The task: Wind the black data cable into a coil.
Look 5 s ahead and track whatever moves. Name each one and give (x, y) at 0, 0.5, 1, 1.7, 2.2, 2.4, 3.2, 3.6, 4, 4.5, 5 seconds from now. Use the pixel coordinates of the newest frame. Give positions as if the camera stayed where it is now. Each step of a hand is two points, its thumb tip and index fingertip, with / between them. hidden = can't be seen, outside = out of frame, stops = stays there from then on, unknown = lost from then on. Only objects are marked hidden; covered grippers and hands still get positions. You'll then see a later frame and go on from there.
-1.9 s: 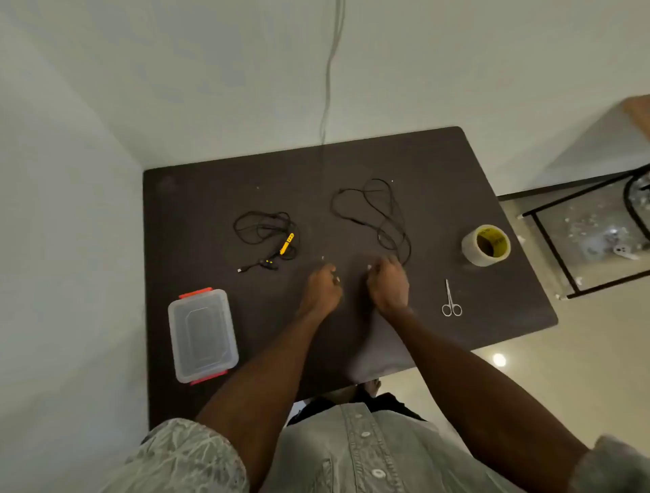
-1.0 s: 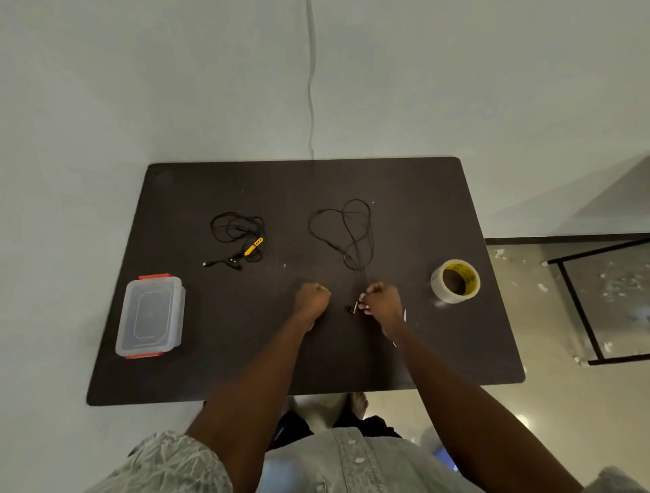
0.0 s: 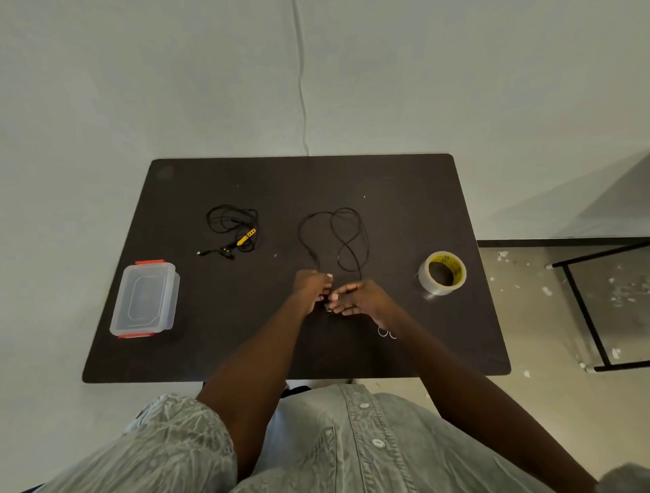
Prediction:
plain black cable: (340, 244) (339, 247) (326, 245) (305, 251) (312, 251) (309, 253) (297, 229) (284, 242) (305, 232) (303, 231) (310, 223)
left hand: (332, 280)/(332, 283) (313, 282)/(300, 268) (326, 249)/(328, 264) (279, 210)/(287, 220) (278, 186)/(287, 185) (271, 177)/(280, 158) (276, 212)/(301, 210) (252, 154)/(261, 136) (264, 200)/(283, 169) (253, 163)/(280, 159) (262, 181)/(277, 170)
right hand: (334, 300)/(332, 298) (349, 281)/(363, 291) (332, 274)/(338, 268) (296, 206)/(293, 210) (289, 194)/(279, 200) (277, 217)/(270, 228) (290, 162)/(297, 171) (283, 229)/(278, 240) (275, 156)/(270, 174) (282, 181)/(279, 191) (276, 157)/(271, 170)

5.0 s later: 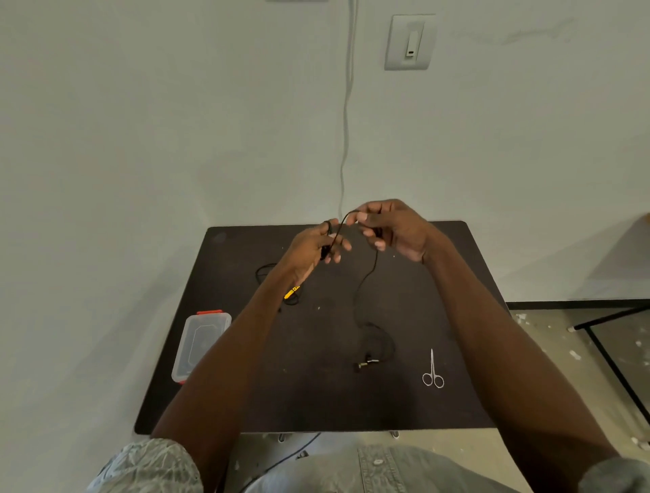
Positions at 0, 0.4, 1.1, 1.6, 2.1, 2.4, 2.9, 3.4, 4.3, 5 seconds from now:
plain black cable: (368, 269) (363, 269) (378, 265) (353, 256) (342, 247) (348, 229) (339, 239) (318, 249) (329, 258) (332, 260)
left hand: (333, 235)/(343, 228) (349, 239)/(365, 241) (339, 236)/(346, 233) (342, 223)/(357, 218) (323, 223)/(321, 208) (338, 233)/(349, 231) (340, 228)/(359, 222) (318, 226)/(307, 207) (330, 243)/(335, 259) (332, 247)/(332, 248)
right hand: (356, 215)/(349, 225) (364, 204)/(358, 216) (361, 206)/(354, 221) (349, 231)/(344, 244) (343, 252)/(342, 265) (362, 205)/(359, 216) (345, 228)/(341, 238) (337, 274)/(334, 284) (339, 249)/(329, 243) (340, 248)/(341, 254)

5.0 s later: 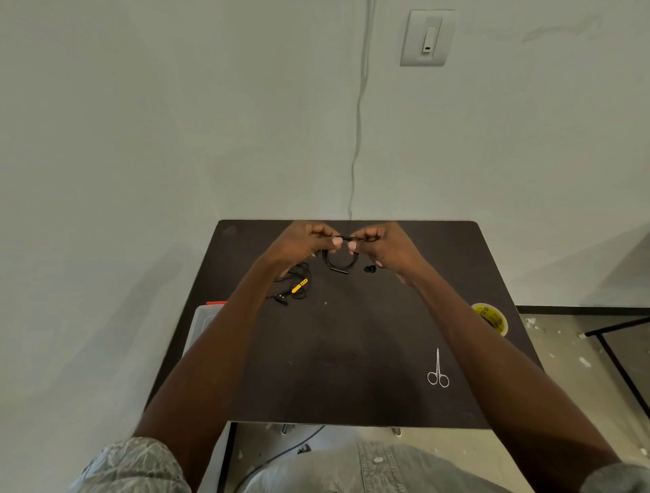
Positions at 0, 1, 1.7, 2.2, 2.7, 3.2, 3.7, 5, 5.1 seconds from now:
plain black cable: (341, 255) (340, 262) (343, 264) (347, 266) (347, 259) (348, 252) (352, 252) (349, 258) (351, 264)
left hand: (341, 243)/(342, 244) (339, 245)/(342, 256) (339, 246)/(343, 256) (339, 252)/(341, 261) (341, 246)/(344, 254) (343, 242)/(347, 248) (344, 242)/(347, 246) (342, 244)/(346, 248) (340, 251)/(344, 253)
right hand: (349, 244)/(351, 250) (356, 250)/(351, 252) (351, 263)/(349, 258) (361, 272)/(357, 260) (357, 265)/(354, 247) (351, 245)/(355, 239) (370, 241)/(365, 245) (353, 257)/(347, 260) (357, 262)/(352, 265)

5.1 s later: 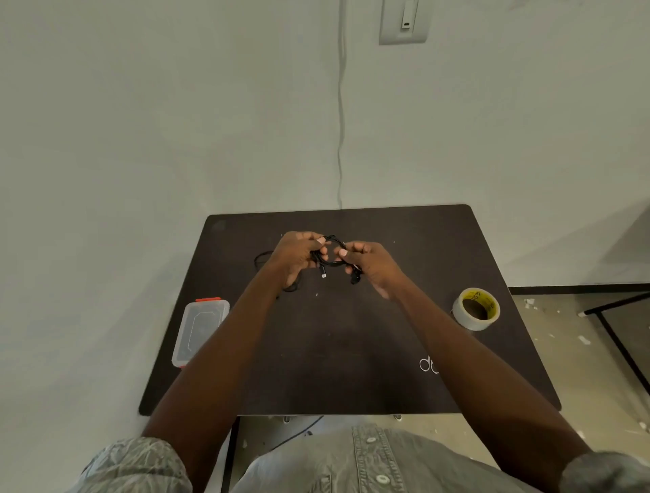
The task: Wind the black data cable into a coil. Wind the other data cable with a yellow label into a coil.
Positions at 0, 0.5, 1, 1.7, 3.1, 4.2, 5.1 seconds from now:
plain black cable: (334, 254) (352, 295) (374, 292) stops
black cable with yellow label: (272, 272) (272, 272) (272, 272) (272, 272) (277, 263) (261, 264) (268, 256)
left hand: (323, 242)/(328, 243) (346, 294)/(345, 290) (367, 290)/(363, 286) (366, 284)/(360, 291) (258, 288)/(259, 290) (269, 218)/(272, 232) (247, 219)/(248, 226)
right hand: (341, 251)/(336, 254) (363, 294)/(362, 295) (386, 286)/(384, 288) (401, 283)/(394, 287) (300, 257)/(293, 259) (269, 236)/(268, 227) (279, 210)/(276, 216)

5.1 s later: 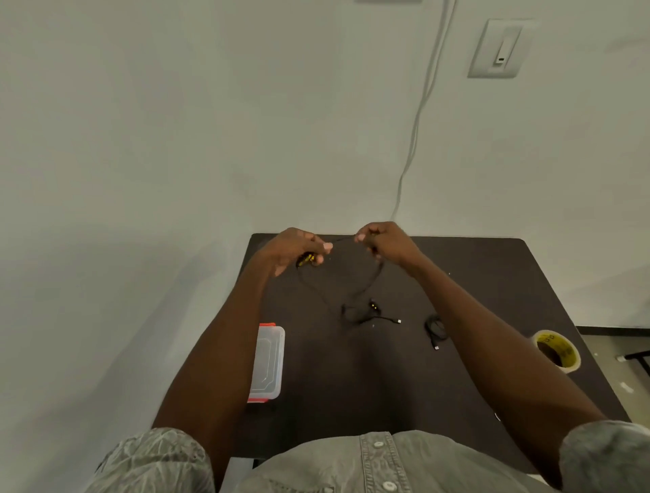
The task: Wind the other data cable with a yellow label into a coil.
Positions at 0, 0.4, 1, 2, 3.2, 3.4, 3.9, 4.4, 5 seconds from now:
black cable with yellow label: (340, 285) (357, 280) (359, 279) (381, 250) (348, 308) (365, 312) (395, 336) (420, 366) (427, 339)
left hand: (331, 246)/(328, 253) (322, 260)/(321, 261) (297, 227)/(303, 234) (297, 225)/(302, 240) (346, 243)/(348, 260) (366, 258)/(367, 278) (403, 267)/(417, 255) (382, 283)/(396, 266) (393, 261)/(411, 273)
right hand: (361, 238)/(357, 244) (411, 210)/(402, 210) (429, 241)/(425, 244) (423, 207)/(420, 212) (352, 247)/(350, 251) (393, 227)/(395, 239) (405, 275)/(407, 289) (430, 293)/(421, 309) (404, 221)/(401, 237)

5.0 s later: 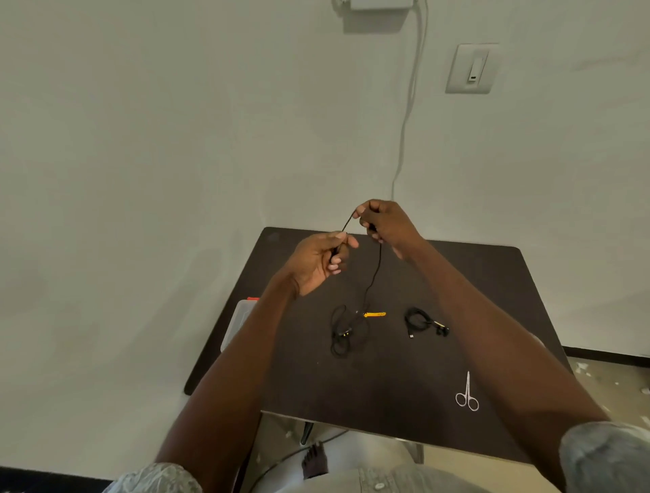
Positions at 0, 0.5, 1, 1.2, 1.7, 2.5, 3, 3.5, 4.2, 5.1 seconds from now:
black cable with yellow label: (364, 300) (359, 286) (351, 254) (351, 257) (366, 256) (343, 260) (356, 235) (350, 244) (331, 229) (310, 218)
left hand: (342, 236)/(357, 246) (311, 208)/(316, 193) (329, 209)/(348, 228) (320, 191)/(336, 192) (301, 207)/(310, 203) (298, 181)/(310, 172) (312, 218)/(321, 215) (311, 186)/(331, 187) (311, 217)/(317, 212) (296, 188)/(301, 182)
right hand: (360, 207)/(357, 220) (332, 231)/(334, 243) (354, 178)/(346, 184) (342, 212)/(340, 222) (342, 207)/(341, 216) (327, 239)/(328, 256) (341, 193)/(339, 202) (337, 219)/(335, 227) (329, 211)/(329, 218) (327, 224)/(327, 246)

